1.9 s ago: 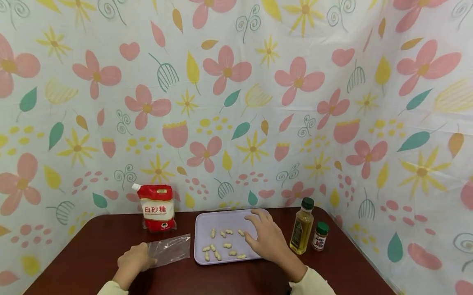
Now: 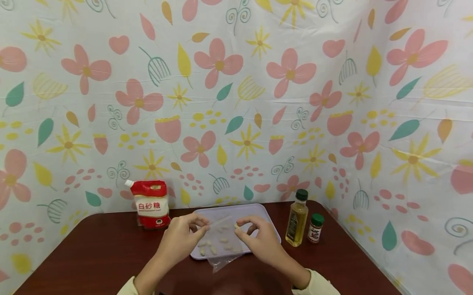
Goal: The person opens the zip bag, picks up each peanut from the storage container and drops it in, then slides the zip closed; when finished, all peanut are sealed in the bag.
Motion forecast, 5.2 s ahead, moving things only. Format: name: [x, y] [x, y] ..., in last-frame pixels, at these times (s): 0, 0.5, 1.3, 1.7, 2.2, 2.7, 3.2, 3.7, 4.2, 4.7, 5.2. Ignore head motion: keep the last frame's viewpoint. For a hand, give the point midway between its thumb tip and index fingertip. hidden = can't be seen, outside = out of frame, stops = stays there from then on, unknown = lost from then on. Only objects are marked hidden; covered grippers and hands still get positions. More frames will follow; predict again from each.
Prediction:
clear plastic zip bag: [220, 243] [244, 261] [232, 261] [230, 262] [239, 267] [238, 273] [237, 270] [232, 267] [220, 264] [220, 264] [223, 266]
left hand: [217, 226] [233, 232] [238, 234] [238, 237] [239, 243] [244, 246] [241, 243] [243, 244] [232, 236] [230, 240] [226, 238]
right hand: [242, 228] [249, 225] [249, 232] [246, 233] [244, 232] [244, 244] [244, 240] [242, 238] [245, 239] [247, 243] [249, 251]

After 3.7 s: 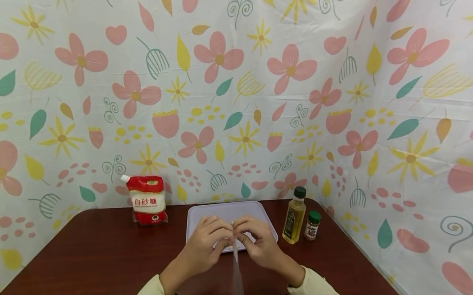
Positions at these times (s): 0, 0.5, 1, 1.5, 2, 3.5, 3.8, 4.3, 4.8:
clear plastic zip bag: [236, 265] [224, 264] [224, 263] [226, 265] [223, 263] [216, 252] [215, 253] [213, 250] [209, 241]
left hand: [242, 242] [231, 233] [229, 237] [224, 235] [224, 236] [237, 248] [237, 249] [234, 248] [225, 239]
right hand: [241, 236] [244, 236] [246, 241] [248, 248] [247, 253] [223, 264] [223, 265] [231, 265] [242, 244]

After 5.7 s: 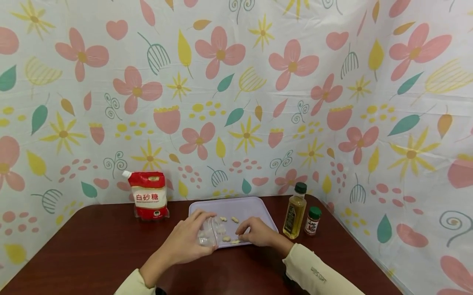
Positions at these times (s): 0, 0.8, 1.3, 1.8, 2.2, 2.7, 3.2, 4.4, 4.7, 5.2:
peanut in shell: [235, 242] [233, 242] [238, 231] [241, 224] [240, 225] [236, 224] [227, 228] hidden hidden hidden
right hand: [245, 236] [245, 242] [248, 233] [251, 226] [249, 225] [247, 223] [237, 228] [242, 221] [239, 224] [236, 228]

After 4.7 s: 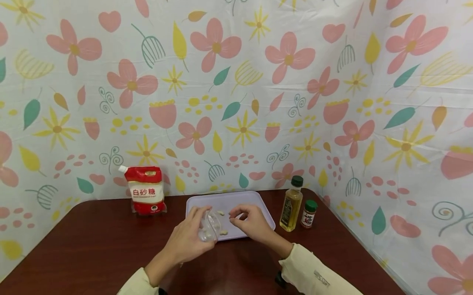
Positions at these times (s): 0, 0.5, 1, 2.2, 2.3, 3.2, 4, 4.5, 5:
peanut in shell: [224, 233] [224, 233] [224, 233] [224, 231] [224, 229] [227, 211] [216, 219] [214, 227] hidden
right hand: [236, 219] [233, 222] [232, 230] [233, 233] [234, 232] [236, 213] [227, 221] [224, 226] [229, 216]

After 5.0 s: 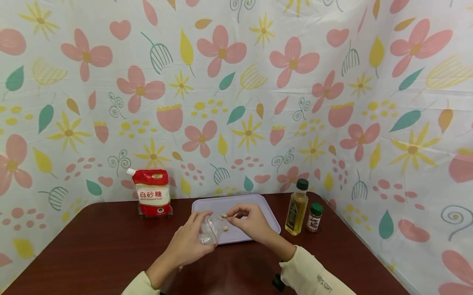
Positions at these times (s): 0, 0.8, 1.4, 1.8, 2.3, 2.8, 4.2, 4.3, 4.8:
clear plastic zip bag: [209, 231] [205, 229] [202, 227] stops
peanut in shell: hidden hidden [214, 237] [213, 236] [213, 237] [215, 235] [223, 213] [223, 212] [212, 217]
left hand: [222, 228] [218, 225] [215, 224] stops
right hand: [235, 218] [227, 226] [223, 236] [221, 238] [221, 239] [224, 236] [231, 215] [231, 214] [221, 218]

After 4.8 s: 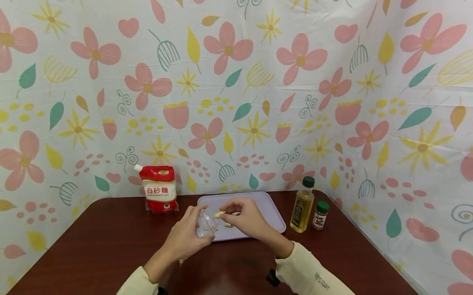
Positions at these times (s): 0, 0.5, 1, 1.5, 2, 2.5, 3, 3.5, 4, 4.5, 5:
peanut in shell: [228, 225] [228, 225] [228, 225] [228, 225] [229, 225] [229, 224] [230, 224] [232, 220] [233, 215] [232, 212] [228, 212]
right hand: [228, 215] [226, 214] [234, 214] [236, 221] [237, 225] [238, 227] [239, 226] [241, 223] [241, 218] [240, 213] [237, 214]

